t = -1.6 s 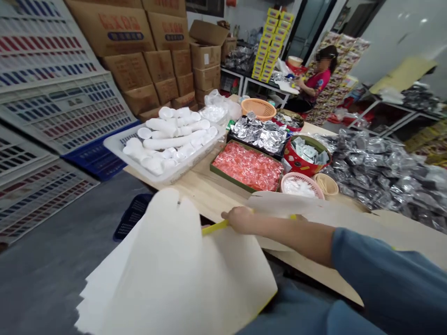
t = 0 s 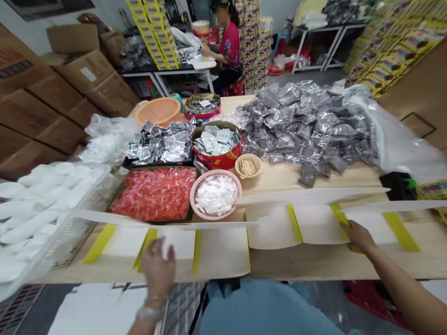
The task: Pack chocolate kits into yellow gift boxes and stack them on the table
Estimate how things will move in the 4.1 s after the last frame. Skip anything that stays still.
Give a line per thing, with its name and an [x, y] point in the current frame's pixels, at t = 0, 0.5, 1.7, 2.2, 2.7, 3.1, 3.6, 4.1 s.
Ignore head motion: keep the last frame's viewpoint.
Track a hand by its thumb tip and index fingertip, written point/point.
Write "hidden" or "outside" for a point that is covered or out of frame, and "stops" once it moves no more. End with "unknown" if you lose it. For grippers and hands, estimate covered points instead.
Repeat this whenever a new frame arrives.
stack of small white cups: hidden hidden hidden hidden hidden outside outside [32, 296]
left hand: [174, 245]/[168, 237] [248, 250]/[251, 244] [145, 209]/[163, 209] outside [5, 269]/outside [12, 263]/[9, 259] outside [42, 291]/[55, 269]
right hand: [339, 218]/[341, 225] [348, 225]/[347, 219] unknown

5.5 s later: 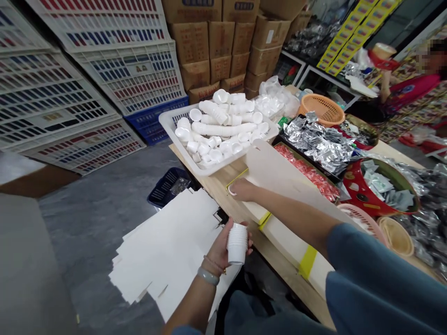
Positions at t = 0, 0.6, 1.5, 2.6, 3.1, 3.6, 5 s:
stack of small white cups: [237, 245] outside [282, 274] outside outside outside outside
small white cup: hidden outside [275, 226] stops
small white cup: hidden hidden [289, 257] [327, 280] stops
small white cup: hidden hidden hidden outside [394, 332] outside outside
left hand: [232, 217]/[247, 223] [312, 328]/outside [290, 253]/[289, 252] outside outside outside outside
right hand: [233, 195]/[235, 194] outside [291, 248]/[288, 253] outside outside/[381, 333] outside outside

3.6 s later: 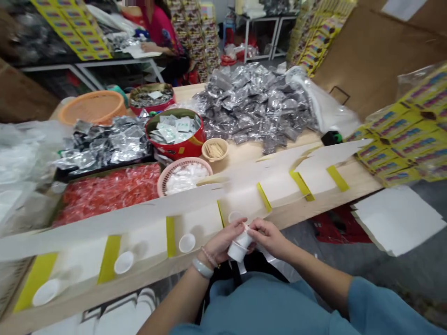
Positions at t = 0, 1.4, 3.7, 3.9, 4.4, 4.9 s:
stack of small white cups: [239, 247] [267, 219] hidden hidden hidden hidden
red sachet: hidden hidden [88, 185] [79, 180] hidden hidden
left hand: [246, 224]/[249, 220] [271, 198]/[277, 207] [96, 185]/[96, 182] [89, 172]/[85, 174] [118, 145]/[115, 144] [99, 127]/[98, 122]
right hand: [249, 232]/[250, 238] [276, 216]/[275, 214] [200, 142]/[204, 147] [181, 175]/[184, 170] [175, 175]/[177, 179] [132, 152]/[136, 160]

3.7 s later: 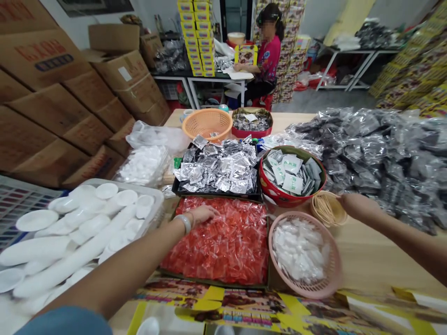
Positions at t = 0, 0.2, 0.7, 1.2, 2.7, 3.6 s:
left hand: [217, 216]/[218, 213] [223, 205]/[220, 207] [234, 171]/[231, 169] [221, 147]/[219, 142] [239, 160]/[236, 160] [211, 162]/[207, 163]
right hand: [333, 201]/[340, 211] [306, 238]/[302, 227] [297, 235]/[297, 240] [294, 215]/[292, 224] [249, 152]/[259, 159] unknown

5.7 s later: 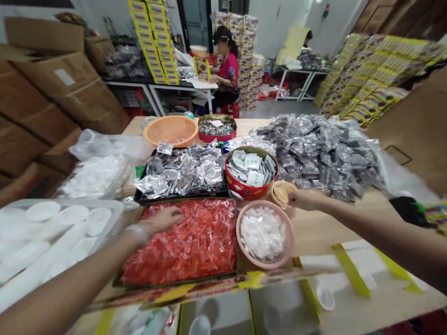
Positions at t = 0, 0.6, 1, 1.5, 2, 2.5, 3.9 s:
silver foil sachets: hidden hidden hidden hidden [190, 179] [186, 183] outside
left hand: [195, 221]/[190, 218] [194, 211]/[195, 214] [187, 211]/[188, 214] [192, 195]/[189, 207] [194, 184]/[190, 183] [177, 171]/[181, 176] [211, 321]/[215, 330]
right hand: [287, 204]/[289, 208] [284, 193]/[283, 195] [284, 206]/[283, 211] [262, 228]/[257, 226] [257, 222]/[259, 227] [256, 217]/[252, 220] [255, 165]/[259, 165]

